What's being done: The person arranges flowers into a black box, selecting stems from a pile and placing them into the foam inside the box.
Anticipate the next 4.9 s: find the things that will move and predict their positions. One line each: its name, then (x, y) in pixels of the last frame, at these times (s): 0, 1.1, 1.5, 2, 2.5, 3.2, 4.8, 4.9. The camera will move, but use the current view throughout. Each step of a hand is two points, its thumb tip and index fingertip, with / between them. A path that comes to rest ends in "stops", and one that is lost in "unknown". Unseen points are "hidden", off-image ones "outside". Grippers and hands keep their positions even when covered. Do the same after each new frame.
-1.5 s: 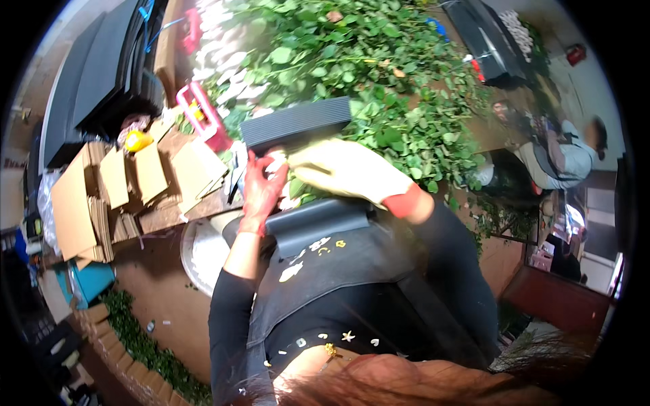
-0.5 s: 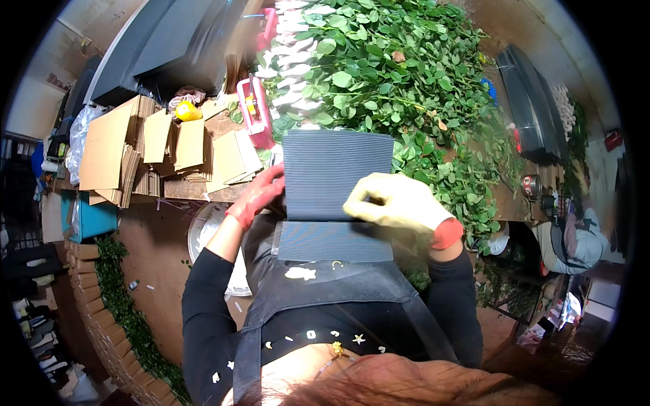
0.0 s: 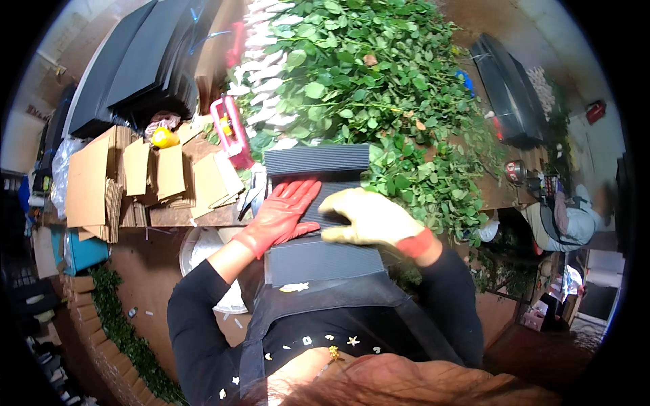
black corrugated wrapping sheet: (320, 208) (326, 180) (315, 203) (322, 193) (363, 185) (370, 182) (360, 195) (358, 198)
small brown cardboard piece: (218, 178) (218, 173) (309, 220) (308, 204) (315, 200) (321, 201) (327, 203) (326, 205)
left hand: (317, 227)/(318, 183) (321, 211)/(329, 179) (319, 217)/(325, 192) (283, 213)/(288, 200) (297, 220)/(303, 211) stops
right hand: (328, 236)/(327, 207) (229, 181)/(232, 176) (331, 199)/(321, 192) (324, 200)/(328, 210) (359, 91)/(366, 88) (389, 123)/(379, 112) (395, 107)/(396, 109) (388, 102)/(383, 98)

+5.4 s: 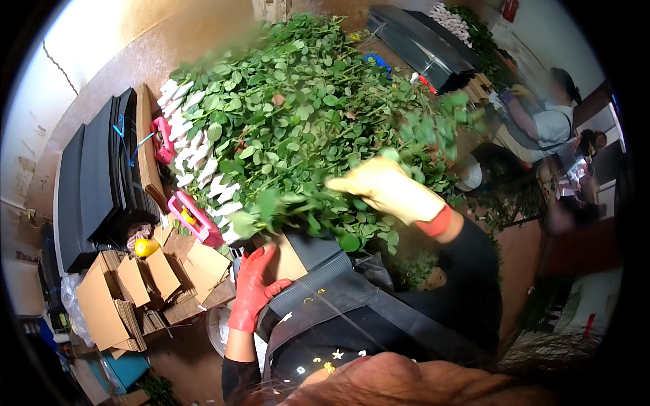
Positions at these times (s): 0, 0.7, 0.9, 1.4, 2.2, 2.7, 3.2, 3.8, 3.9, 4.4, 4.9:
leafy long-stemmed rose: (340, 191) (354, 237) (358, 238) hidden hidden hidden hidden hidden hidden hidden hidden
leafy long-stemmed rose: hidden hidden hidden (333, 211) (350, 242) hidden hidden hidden hidden hidden hidden
leafy long-stemmed rose: hidden hidden hidden hidden (292, 141) (325, 203) (342, 227) (348, 225) (348, 225) hidden hidden
leafy long-stemmed rose: hidden hidden hidden hidden hidden hidden hidden (295, 126) (294, 109) (352, 198) (350, 209)
left hand: (289, 281)/(275, 255) (292, 287)/(288, 269) (292, 288)/(289, 271) (289, 287)/(275, 254) (289, 279)/(286, 262) (284, 275)/(275, 251) (287, 276)/(276, 250) (284, 269)/(278, 247) (281, 262)/(277, 246) (279, 263)/(256, 234) (274, 261)/(260, 237)
right hand: (355, 185)/(330, 182) (373, 206)/(363, 202) (300, 164)/(296, 156) (334, 207)/(322, 204) (289, 141)/(288, 138) (338, 192)/(325, 194) (359, 192)/(357, 189) (303, 122)/(300, 124) (318, 106)/(310, 109) (349, 189)/(363, 188) (343, 166)/(333, 152)

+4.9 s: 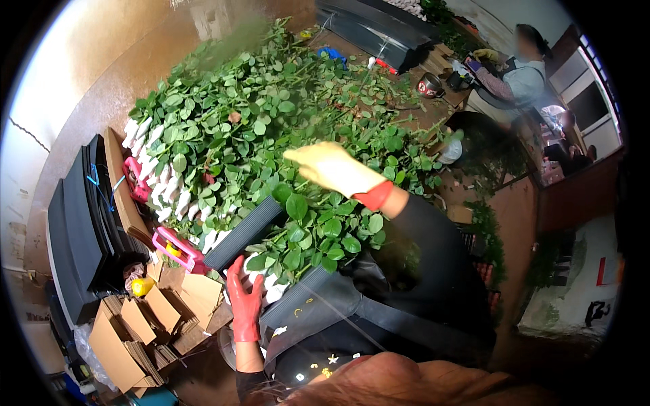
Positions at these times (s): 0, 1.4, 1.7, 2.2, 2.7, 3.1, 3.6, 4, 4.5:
leafy long-stemmed rose: hidden (338, 98) (334, 95) (276, 104) (230, 118) hidden hidden hidden hidden
leafy long-stemmed rose: hidden hidden hidden hidden hidden (255, 157) (273, 176) hidden hidden
right hand: (305, 171)/(294, 160) (349, 97)/(340, 94) (337, 96)/(331, 96) (297, 89)/(274, 87) (221, 118)/(223, 116) (261, 154)/(252, 156) (278, 169)/(276, 166) (242, 136)/(243, 136) (225, 129)/(233, 126)

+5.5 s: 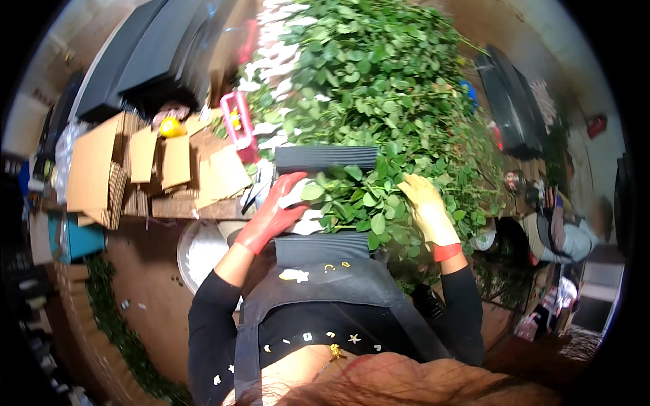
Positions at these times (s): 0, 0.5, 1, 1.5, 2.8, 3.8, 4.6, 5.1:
leafy long-stemmed rose: (391, 190) (383, 183) (386, 182) (376, 181) (363, 179) stops
white foam net bud sleeve: (294, 194) (304, 191) (296, 182) (274, 192) hidden hidden hidden hidden
white foam net bud sleeve: hidden hidden (297, 202) (297, 202) (252, 222) hidden hidden hidden
left hand: (305, 208)/(304, 174) (312, 202)/(307, 174) (279, 187)/(280, 192) (283, 193)/(276, 192) (265, 218)/(258, 208) (285, 225)/(281, 225) (310, 235)/(295, 188) (310, 228)/(298, 187)
right hand: (417, 193)/(404, 181) (337, 184)/(337, 177) (336, 183)/(336, 182) (334, 188)/(332, 183) (330, 210)/(329, 194) (327, 226)/(330, 223) (325, 219)/(323, 211) (316, 218)/(320, 214)

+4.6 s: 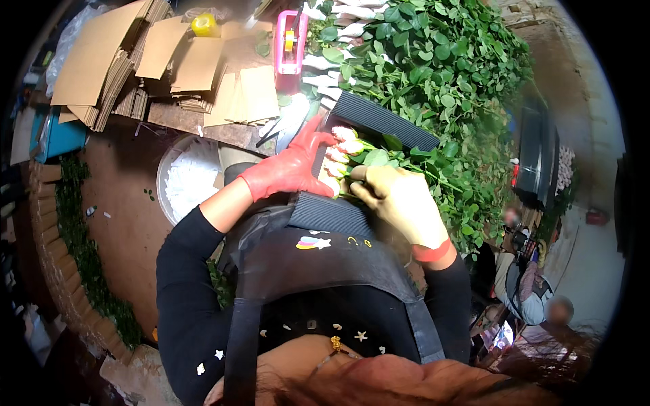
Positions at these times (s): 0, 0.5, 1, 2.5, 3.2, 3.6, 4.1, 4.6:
small brown cardboard piece: (258, 94) (258, 94) (258, 94) (258, 94) (258, 84) (249, 95) (359, 177) (348, 167)
left hand: (332, 196)/(335, 139) (335, 189)/(338, 140) (337, 177)/(335, 151) (344, 156)/(337, 141) (266, 99)/(242, 83) (239, 98)/(232, 93) (319, 150)/(318, 134) (338, 187)/(358, 135)
right hand: (361, 189)/(362, 180) (346, 181)/(352, 179) (351, 174)/(358, 171) (363, 159)/(358, 136) (384, 173)/(385, 151) (389, 177)/(391, 156) (372, 169)/(368, 174) (372, 173)/(376, 187)

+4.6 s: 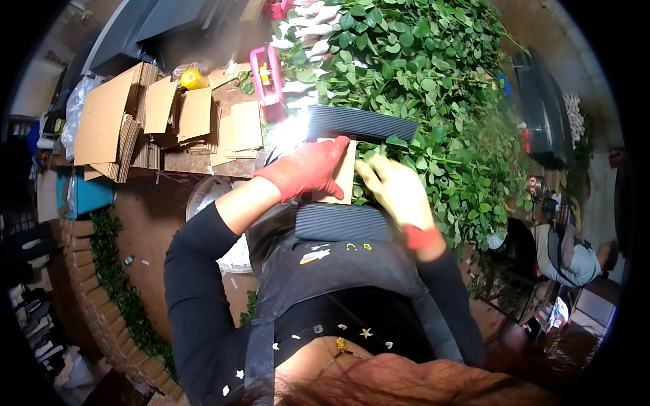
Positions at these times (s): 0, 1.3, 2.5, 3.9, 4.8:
black corrugated wrapping sheet: (353, 173) (353, 164) (340, 168) stops
small brown cardboard piece: (339, 173) (334, 142) hidden hidden hidden
black and silver stapler: (284, 140) (284, 140) (284, 154) (283, 167) hidden
left hand: (339, 195)/(345, 142) (342, 195)/(358, 179) (284, 182)/(285, 161) (289, 183)/(288, 177) (285, 126)/(290, 120)
right hand: (363, 172)/(373, 185) (359, 128)/(358, 99) (368, 181)/(342, 158) (372, 173)/(351, 154) (366, 181)/(345, 159)

